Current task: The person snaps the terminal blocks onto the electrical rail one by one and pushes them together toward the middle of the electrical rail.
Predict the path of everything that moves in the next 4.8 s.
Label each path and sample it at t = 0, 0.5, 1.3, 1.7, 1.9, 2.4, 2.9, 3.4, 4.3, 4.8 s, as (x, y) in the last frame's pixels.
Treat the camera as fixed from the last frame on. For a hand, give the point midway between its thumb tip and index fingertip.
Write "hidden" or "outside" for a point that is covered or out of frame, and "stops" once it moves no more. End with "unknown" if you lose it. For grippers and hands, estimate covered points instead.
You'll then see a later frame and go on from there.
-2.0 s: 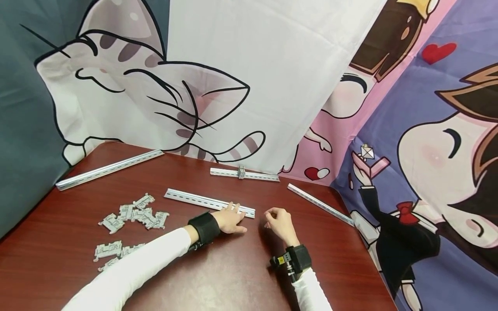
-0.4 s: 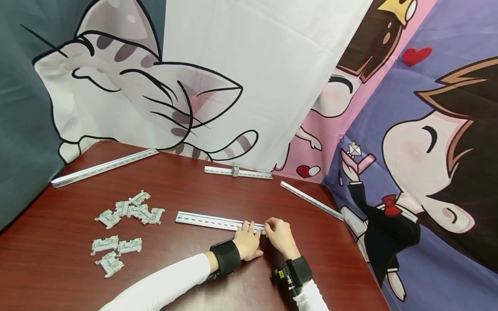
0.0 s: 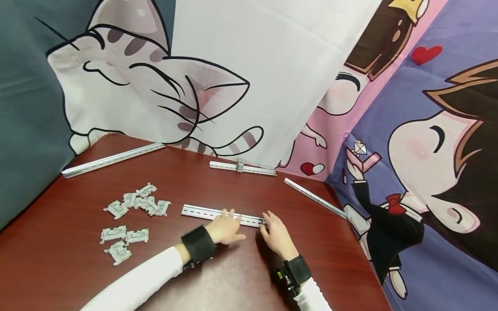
gray terminal block: (162, 208) (162, 208) (167, 205) (179, 199) (183, 201) (188, 198) (191, 204) (191, 204) (192, 208) hidden
left hand: (236, 226) (163, 203) (163, 206) (177, 200) (181, 201) (183, 199) (184, 201) (188, 201) (185, 204) (187, 199)
right hand: (255, 221) (247, 228) (249, 229) unknown

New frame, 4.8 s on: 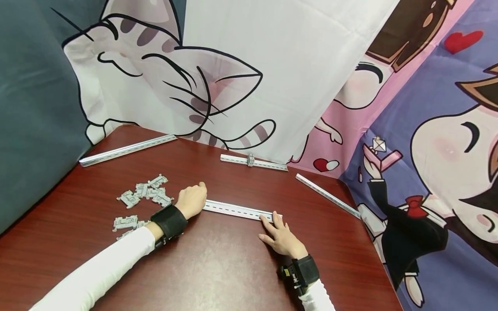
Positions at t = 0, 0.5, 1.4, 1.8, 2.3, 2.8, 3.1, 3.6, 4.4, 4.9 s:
gray terminal block: (162, 200) (162, 200) (162, 200) (162, 200) (165, 201) (164, 203) (168, 198) (175, 192) (203, 201) (219, 206)
left hand: (196, 193) (195, 194) (165, 177) (156, 190) (160, 207) (161, 204) (161, 198) (164, 196) (214, 197) (212, 201)

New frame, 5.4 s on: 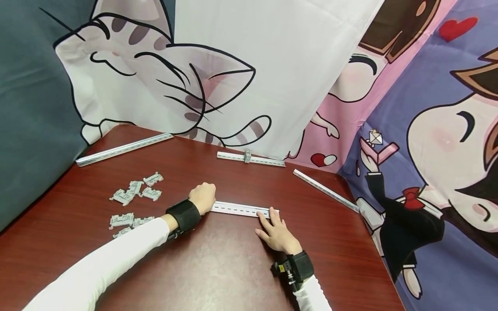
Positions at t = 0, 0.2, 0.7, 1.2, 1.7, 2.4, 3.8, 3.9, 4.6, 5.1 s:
gray terminal block: (151, 194) (151, 194) (151, 194) (151, 194) (151, 194) (151, 194) (215, 183) (229, 189) (256, 205) (256, 207)

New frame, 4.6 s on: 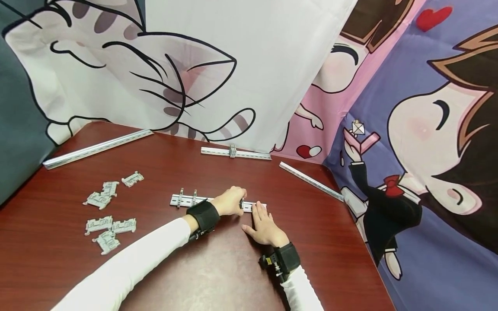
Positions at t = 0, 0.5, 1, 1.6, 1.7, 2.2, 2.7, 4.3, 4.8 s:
gray terminal block: (242, 201) (242, 203) (244, 201) hidden hidden hidden hidden hidden (231, 204)
left hand: (237, 206) (238, 208) (240, 207) (239, 197) stops

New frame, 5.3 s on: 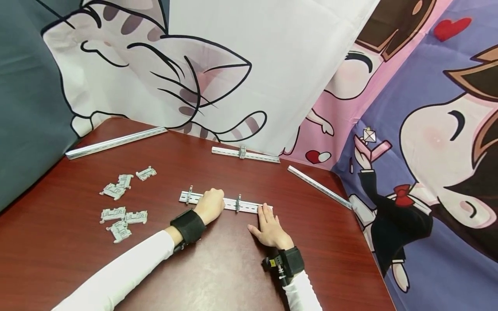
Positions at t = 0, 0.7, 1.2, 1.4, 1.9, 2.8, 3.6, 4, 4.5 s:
gray terminal block: (189, 195) (189, 195) (189, 195) (189, 195) (190, 196) (224, 201) (231, 202) (229, 201) (226, 202)
left hand: (214, 203) (229, 205) (224, 201) (202, 189) (184, 195) (216, 200) (223, 200) (205, 198) (158, 226)

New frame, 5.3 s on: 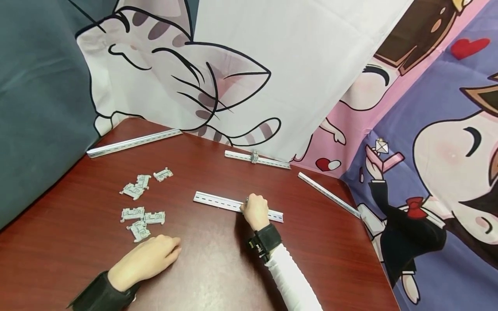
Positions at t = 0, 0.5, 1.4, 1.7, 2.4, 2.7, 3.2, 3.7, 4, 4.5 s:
slotted metal rail: (238, 206) (245, 194) (253, 174) (253, 172) stops
gray terminal block: (244, 206) (250, 192) (258, 173) stops
left hand: (172, 253) (165, 262) (166, 262) (166, 262) (169, 259) (165, 249) (152, 153) (141, 147) (136, 146) (137, 150)
right hand: (240, 208) (247, 193) (253, 173) (253, 172) (255, 169) (264, 172) (285, 193) (291, 202) (291, 204) (287, 204)

